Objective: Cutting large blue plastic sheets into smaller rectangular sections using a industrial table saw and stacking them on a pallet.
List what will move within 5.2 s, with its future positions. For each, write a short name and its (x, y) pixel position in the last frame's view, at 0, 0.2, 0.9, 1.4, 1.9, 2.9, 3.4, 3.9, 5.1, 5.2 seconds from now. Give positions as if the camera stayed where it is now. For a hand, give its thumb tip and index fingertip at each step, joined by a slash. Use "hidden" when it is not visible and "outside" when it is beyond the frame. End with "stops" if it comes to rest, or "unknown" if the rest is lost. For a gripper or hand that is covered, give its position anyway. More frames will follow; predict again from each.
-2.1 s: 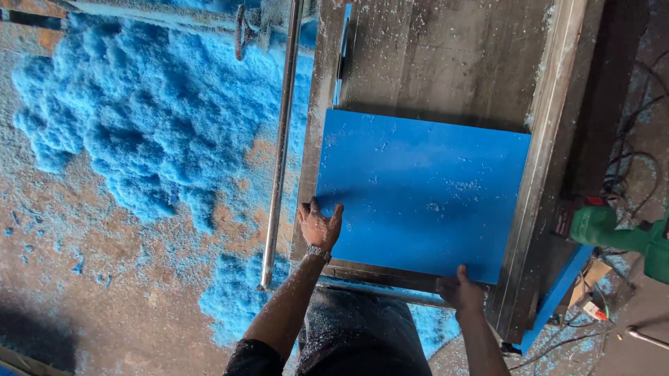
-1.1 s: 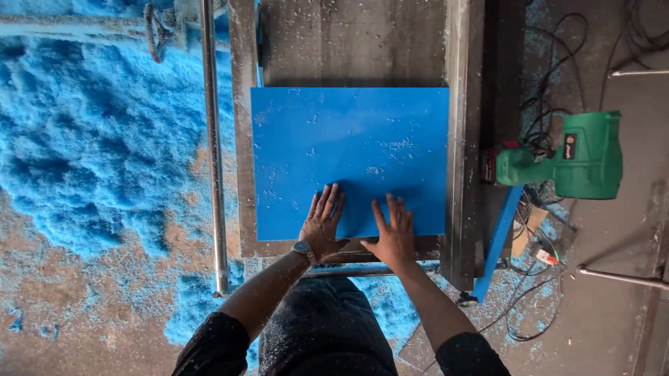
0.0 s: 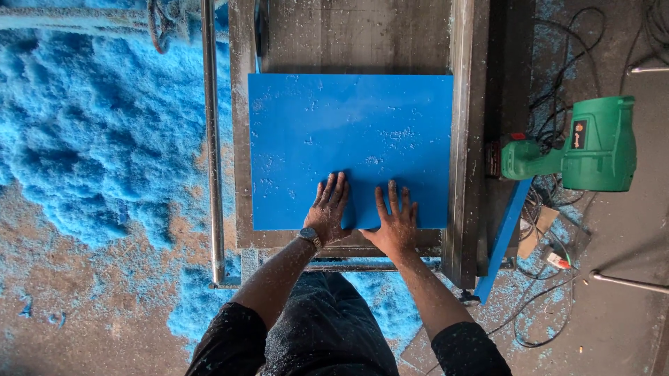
blue plastic sheet: (350, 151) (351, 149) (355, 143) (355, 139) (356, 133) (355, 113) (356, 104) (356, 91) (353, 70) (352, 67)
left hand: (351, 232)/(347, 182) (351, 232)/(346, 182) (353, 226)/(346, 176) (355, 224)/(347, 172) (353, 217)/(347, 167) (352, 199)/(347, 146) (353, 190)/(347, 136) (354, 180)/(347, 124) (355, 154)/(346, 102) (356, 153)/(346, 100)
right hand: (360, 231)/(378, 190) (361, 230)/(377, 188) (361, 224)/(378, 183) (362, 220)/(379, 179) (362, 215)/(379, 173) (361, 196)/(380, 152) (362, 188)/(380, 143) (362, 176)/(380, 131) (361, 156)/(380, 108) (362, 155)/(380, 105)

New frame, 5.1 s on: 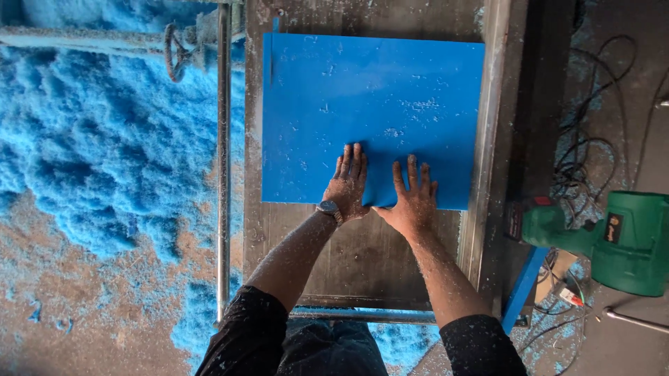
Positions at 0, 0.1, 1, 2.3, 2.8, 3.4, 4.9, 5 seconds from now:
blue plastic sheet: (370, 121) (369, 119) (376, 98) (368, 63) (377, 45) (380, 27) outside outside
left hand: (368, 205)/(361, 154) (368, 204)/(361, 152) (367, 189)/(362, 131) (369, 151)/(363, 92) (367, 140)/(363, 79) (368, 126)/(364, 62) (375, 7)/outside outside
right hand: (374, 208)/(396, 162) (374, 206)/(397, 160) (374, 186)/(398, 139) (376, 152)/(398, 100) (376, 139)/(400, 87) (378, 124)/(400, 71) (390, 160)/(410, 134) (389, 161)/(410, 135)

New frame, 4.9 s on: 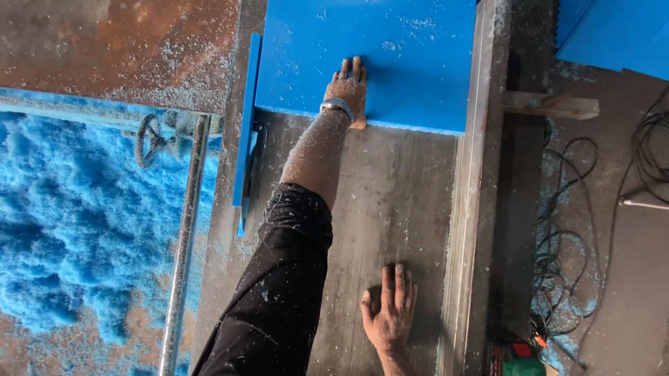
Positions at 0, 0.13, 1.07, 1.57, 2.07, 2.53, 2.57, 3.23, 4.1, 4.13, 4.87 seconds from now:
blue plastic sheet: (366, 37) (368, 19) (380, 29) stops
narrow blue plastic offcut strip: (247, 120) (247, 120) (247, 120) (247, 120) (247, 120) (247, 120) (247, 120) (247, 120) outside outside outside
left hand: (359, 126)/(362, 64) (369, 98)/(370, 62) unknown
right hand: (366, 294)/(388, 268) (365, 293)/(388, 268) (363, 312)/(386, 294) outside outside (230, 370)/outside (235, 366)/outside outside (90, 233)/(97, 245) (98, 220)/(104, 233) (84, 36)/(145, 10)

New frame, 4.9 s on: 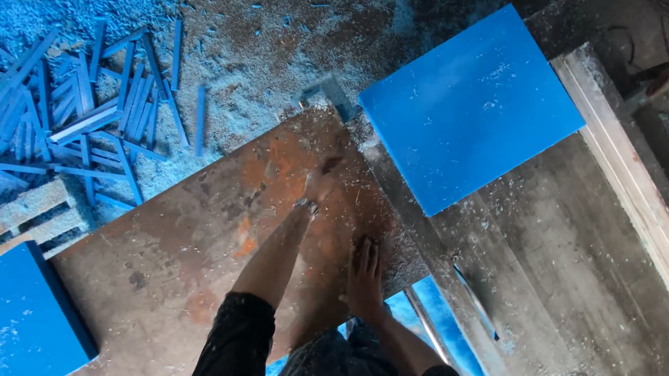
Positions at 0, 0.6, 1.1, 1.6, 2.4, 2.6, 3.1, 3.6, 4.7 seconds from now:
blue plastic sheet: (470, 108) (466, 115) (394, 169) (212, 308) (146, 360) outside outside (68, 335) (61, 339)
small stack of blue plastic sheets: (37, 313) (37, 313) (37, 313) (37, 313) (37, 313) (37, 313) (37, 313) (37, 313) (27, 283)
left hand: (340, 165)/(339, 158) (368, 93)/(359, 98) (294, 193)/(291, 194) outside/(124, 372) outside outside outside outside outside
right hand: (337, 295)/(354, 249) (338, 285)/(355, 247) (353, 369)/(354, 342) unknown

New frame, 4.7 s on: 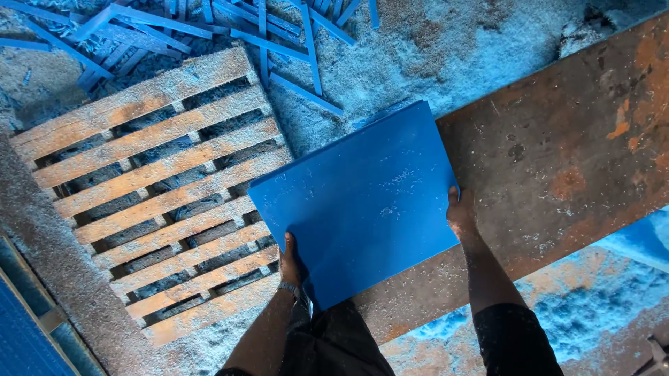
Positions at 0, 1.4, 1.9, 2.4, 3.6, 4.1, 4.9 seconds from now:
blue plastic sheet: (358, 204) (109, 333) outside outside outside outside outside
left hand: (286, 233)/(297, 228) outside outside outside outside outside outside

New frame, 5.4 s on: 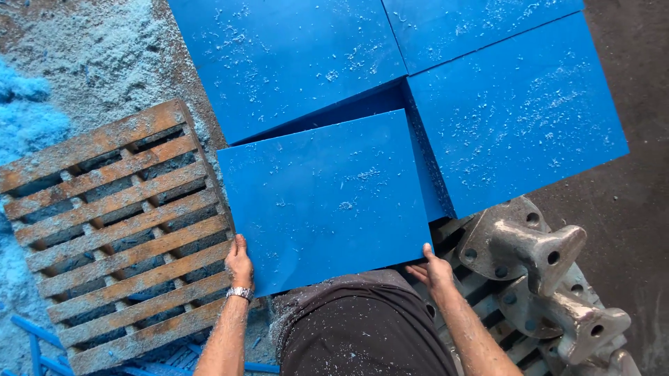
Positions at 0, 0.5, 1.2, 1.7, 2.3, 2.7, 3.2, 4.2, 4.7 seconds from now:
blue plastic sheet: (325, 201) (343, 182) (356, 171) hidden hidden hidden hidden hidden hidden
left hand: (240, 234)/(241, 235) (265, 224)/(257, 221) (280, 218)/(267, 214) (201, 373)/(209, 372) outside outside outside outside outside
right hand: (427, 245)/(424, 256) (436, 222)/(434, 228) (448, 208)/(443, 214) (279, 288)/(289, 288) (105, 293)/(121, 289) (57, 362)/(76, 353) outside outside outside

